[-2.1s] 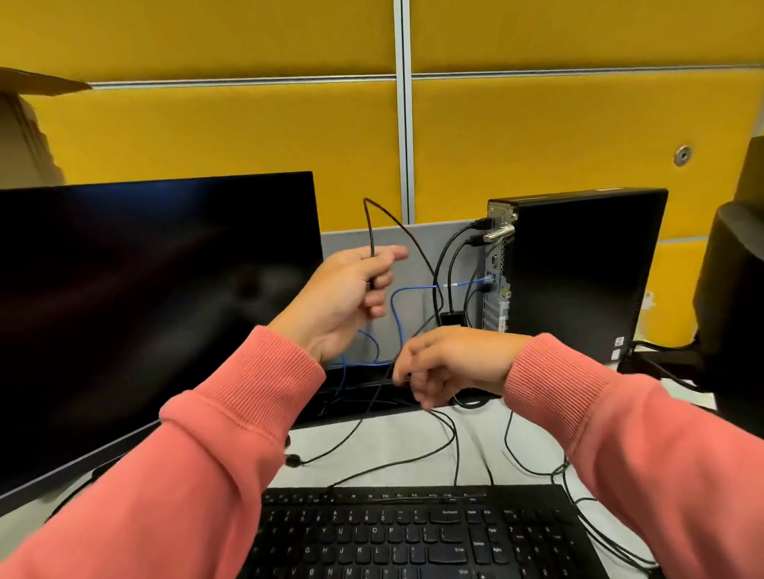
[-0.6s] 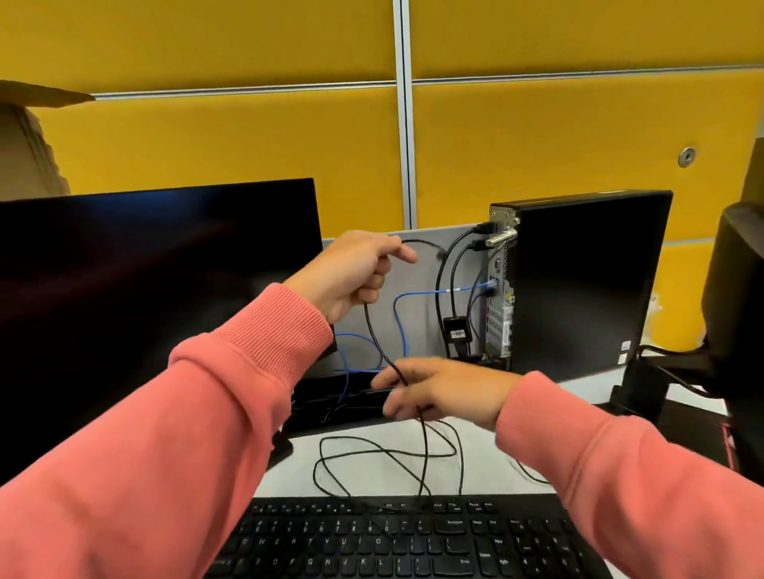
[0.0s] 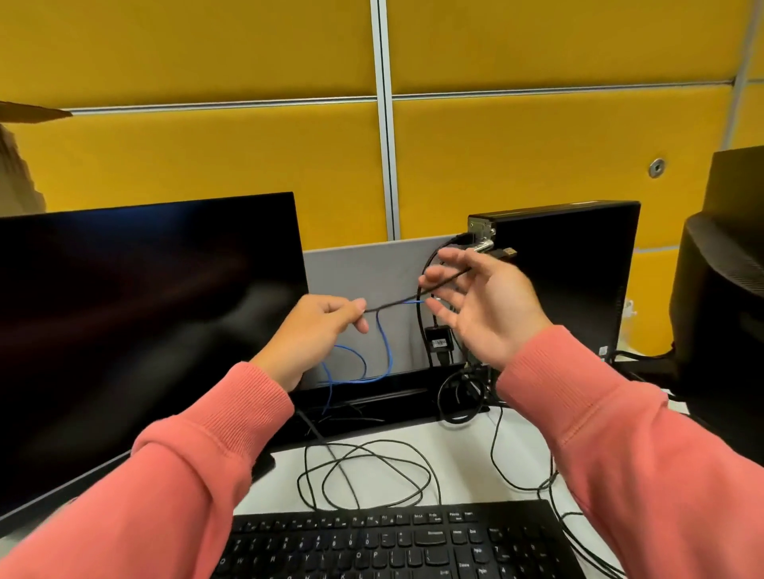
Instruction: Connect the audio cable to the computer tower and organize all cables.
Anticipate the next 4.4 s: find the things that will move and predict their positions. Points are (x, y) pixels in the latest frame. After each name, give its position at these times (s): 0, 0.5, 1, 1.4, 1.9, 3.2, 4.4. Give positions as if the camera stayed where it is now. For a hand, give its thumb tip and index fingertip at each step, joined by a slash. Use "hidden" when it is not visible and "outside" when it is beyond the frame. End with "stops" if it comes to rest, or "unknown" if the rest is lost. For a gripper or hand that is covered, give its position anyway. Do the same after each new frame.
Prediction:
thin black USB cable: (370, 310) (405, 411) (375, 423) (362, 444) (364, 339) (402, 352) (403, 355)
left hand: (363, 299)/(368, 330) (427, 329)/(433, 318) (408, 330)/(419, 323) (391, 292)/(404, 288) (401, 277)/(405, 274) (453, 291)/(454, 290) (460, 293)/(461, 290)
right hand: (459, 260)/(437, 256) (414, 331)/(403, 370) (403, 338)/(395, 352) (484, 247)/(475, 227) (493, 222)/(481, 218) (489, 230)/(480, 216) (489, 230)/(480, 216)

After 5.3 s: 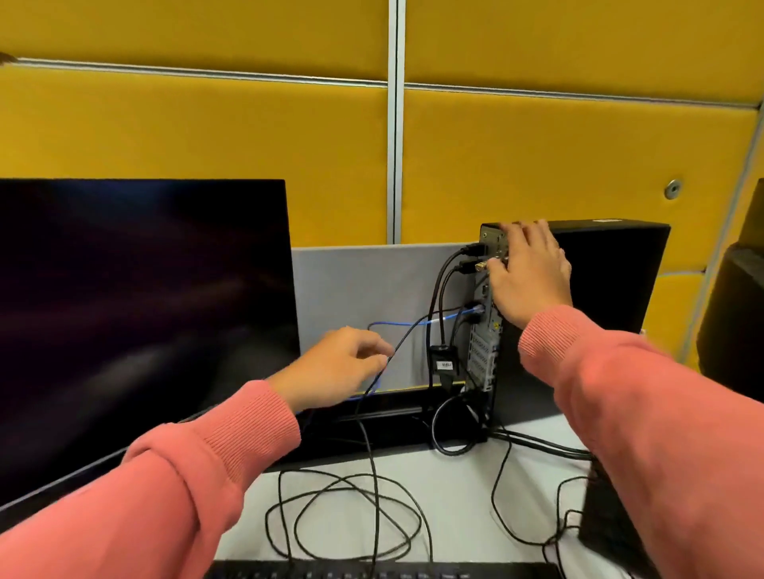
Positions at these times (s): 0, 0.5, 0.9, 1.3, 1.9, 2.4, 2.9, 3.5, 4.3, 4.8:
blue ethernet cable: (375, 384) (375, 384) (375, 384) (334, 364) (369, 364) (380, 393) (362, 398) (363, 408) (377, 438) (387, 442)
left hand: (384, 357)/(395, 354) (325, 437)/(323, 401) (331, 437)/(333, 393) (331, 441)/(339, 401) (306, 427)/(312, 402) (333, 450)/(346, 424) (316, 411)/(299, 428) (338, 436)/(319, 453) (351, 437)/(354, 435) (358, 441)/(355, 447)
right hand: (495, 254)/(505, 223) (389, 383)/(369, 364) (338, 394)/(337, 368) (321, 373)/(329, 379) (356, 382)/(362, 383) (375, 414)/(374, 401) (385, 430)/(368, 443) (362, 400)/(364, 387) unknown

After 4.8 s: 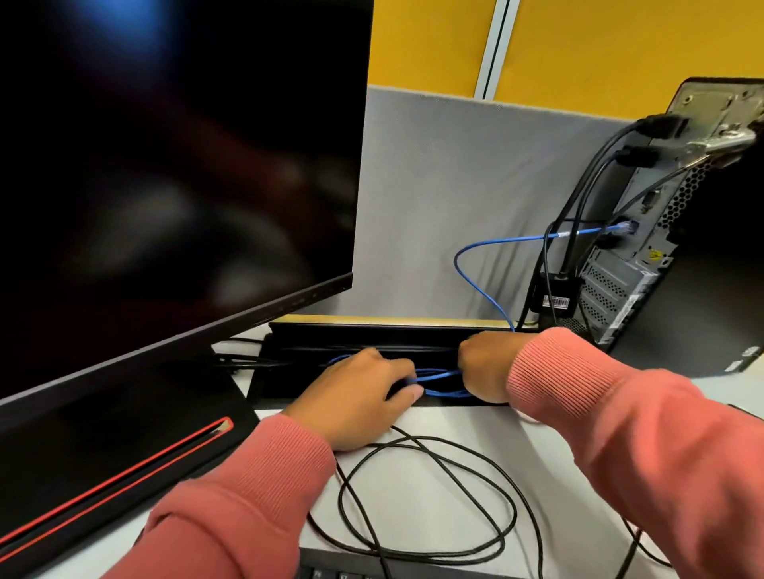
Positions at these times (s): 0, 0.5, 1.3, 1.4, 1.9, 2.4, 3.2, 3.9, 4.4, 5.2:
blue ethernet cable: (438, 380) (431, 376) (435, 387) (431, 382) (427, 381) (416, 379) (412, 378) (422, 376) (417, 381) (452, 397)
black cable tray lid: (394, 335) (394, 335) (394, 335) (403, 330) (406, 322) (407, 321) (407, 321) (408, 323) stops
left hand: (421, 384)/(412, 388) (405, 368)/(402, 376) (415, 373)/(424, 340) (413, 366)/(415, 323) (408, 333)/(404, 307) (397, 332)/(399, 308) (396, 336)/(401, 311) (396, 341)/(400, 309) (397, 355)/(404, 326) outside/(476, 480)
right hand: (475, 370)/(478, 373) (456, 363)/(452, 363) (464, 376)/(452, 379) (454, 372)/(447, 375) (455, 381)/(439, 380) (473, 383)/(440, 392) (449, 378)/(433, 385) (470, 378)/(459, 390) (453, 403)/(419, 388) (574, 498)/(546, 444)

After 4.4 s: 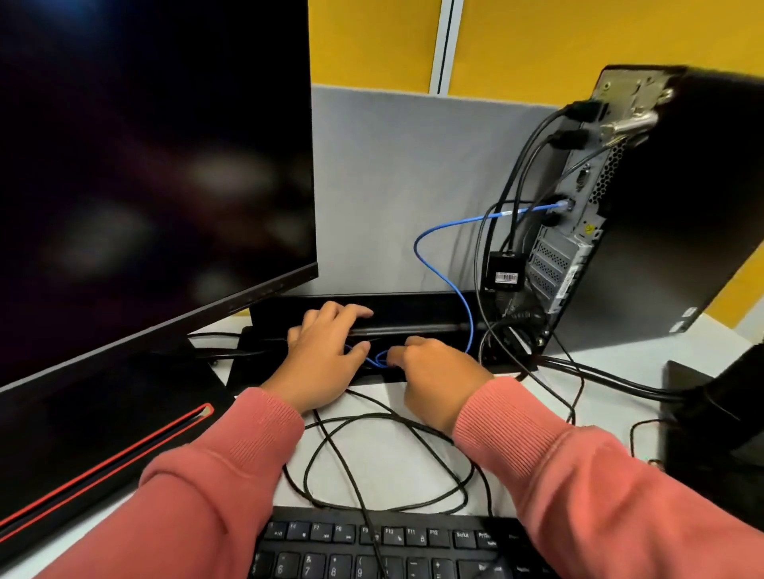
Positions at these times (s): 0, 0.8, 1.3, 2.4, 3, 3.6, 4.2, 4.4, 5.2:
thin black USB cable: (388, 454) (388, 454) (441, 430) (391, 434) (369, 352) (383, 363) (394, 355) (394, 360) (385, 367)
blue ethernet cable: (384, 358) (412, 368) stops
left hand: (367, 337)/(372, 310) (434, 544)/(431, 435) (466, 499)/(464, 428) (357, 416)/(349, 401) (329, 326)/(343, 328) (350, 330)/(363, 321) (360, 345)/(364, 314) (361, 344)/(365, 335) (369, 349)/(374, 345)
right hand: (417, 375)/(388, 365) (506, 439)/(481, 396) (539, 412)/(510, 385) (534, 455)/(553, 357) (445, 535)/(432, 481) (478, 534)/(472, 522) (448, 496)/(455, 505) (445, 451)/(451, 460) (412, 348)/(402, 354)

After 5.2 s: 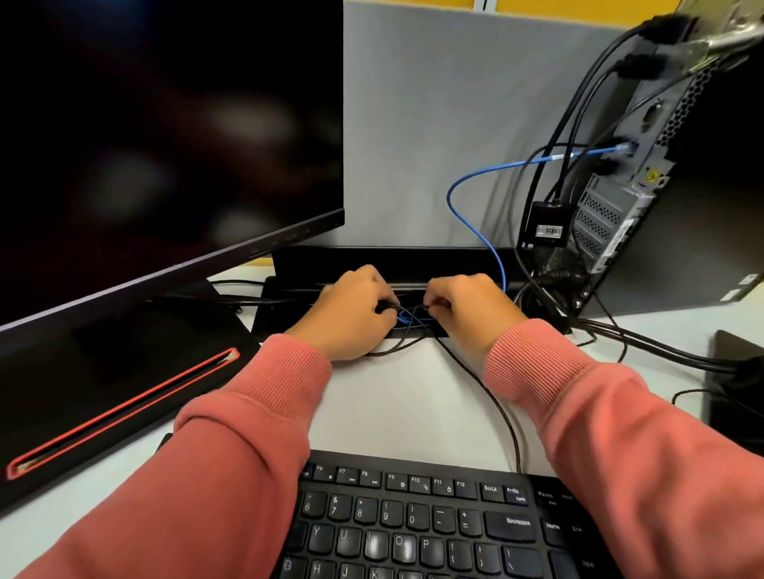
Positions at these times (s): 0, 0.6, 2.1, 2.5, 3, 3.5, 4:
thin black USB cable: (409, 325) (398, 328) (408, 308) (398, 307) (399, 305) (377, 309) (384, 310)
left hand: (396, 304)/(400, 300) (393, 362)/(384, 292) (381, 316)/(395, 312) (379, 310)/(388, 312) (379, 318)/(386, 325) (328, 292)/(345, 288) (360, 298)/(361, 297)
right hand: (441, 304)/(430, 310) (428, 310)/(425, 317) (439, 306)/(435, 310) (437, 314)/(413, 315) (422, 322)/(405, 329) (417, 324)/(414, 306) (403, 318)/(406, 329)

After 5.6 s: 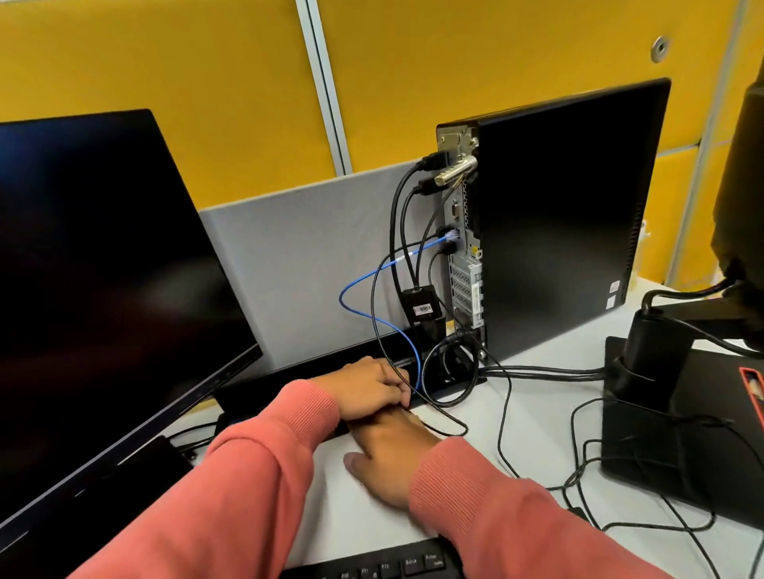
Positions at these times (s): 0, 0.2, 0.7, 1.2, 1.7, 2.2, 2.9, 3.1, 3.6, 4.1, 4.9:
thin black USB cable: (412, 394) (402, 396) (376, 398) (362, 391) (355, 401) (358, 400) (351, 389) (362, 407) (361, 411) stops
blue ethernet cable: (414, 382) (410, 388) (358, 404) (358, 404) (358, 404) (358, 404) (351, 400) (360, 395) (361, 395) (414, 351) (409, 348)
left hand: (400, 396)/(407, 407) (391, 398)/(392, 401) (344, 386)/(355, 374) (327, 415)/(346, 405) (338, 419)/(322, 358) (339, 414)/(346, 409) (346, 416)/(358, 396) (344, 417)/(358, 400) (344, 419)/(359, 399) (341, 412)/(354, 392) (344, 412)/(358, 393)
right hand: (350, 452)/(356, 426) (364, 460)/(367, 447) (436, 396)/(456, 399) (387, 380)/(389, 381) (385, 370)/(379, 372) (403, 378)/(388, 375) (387, 410)/(361, 388) (388, 407)/(385, 405) (383, 407)/(377, 401) (380, 407)/(365, 391) (388, 407)/(359, 399)

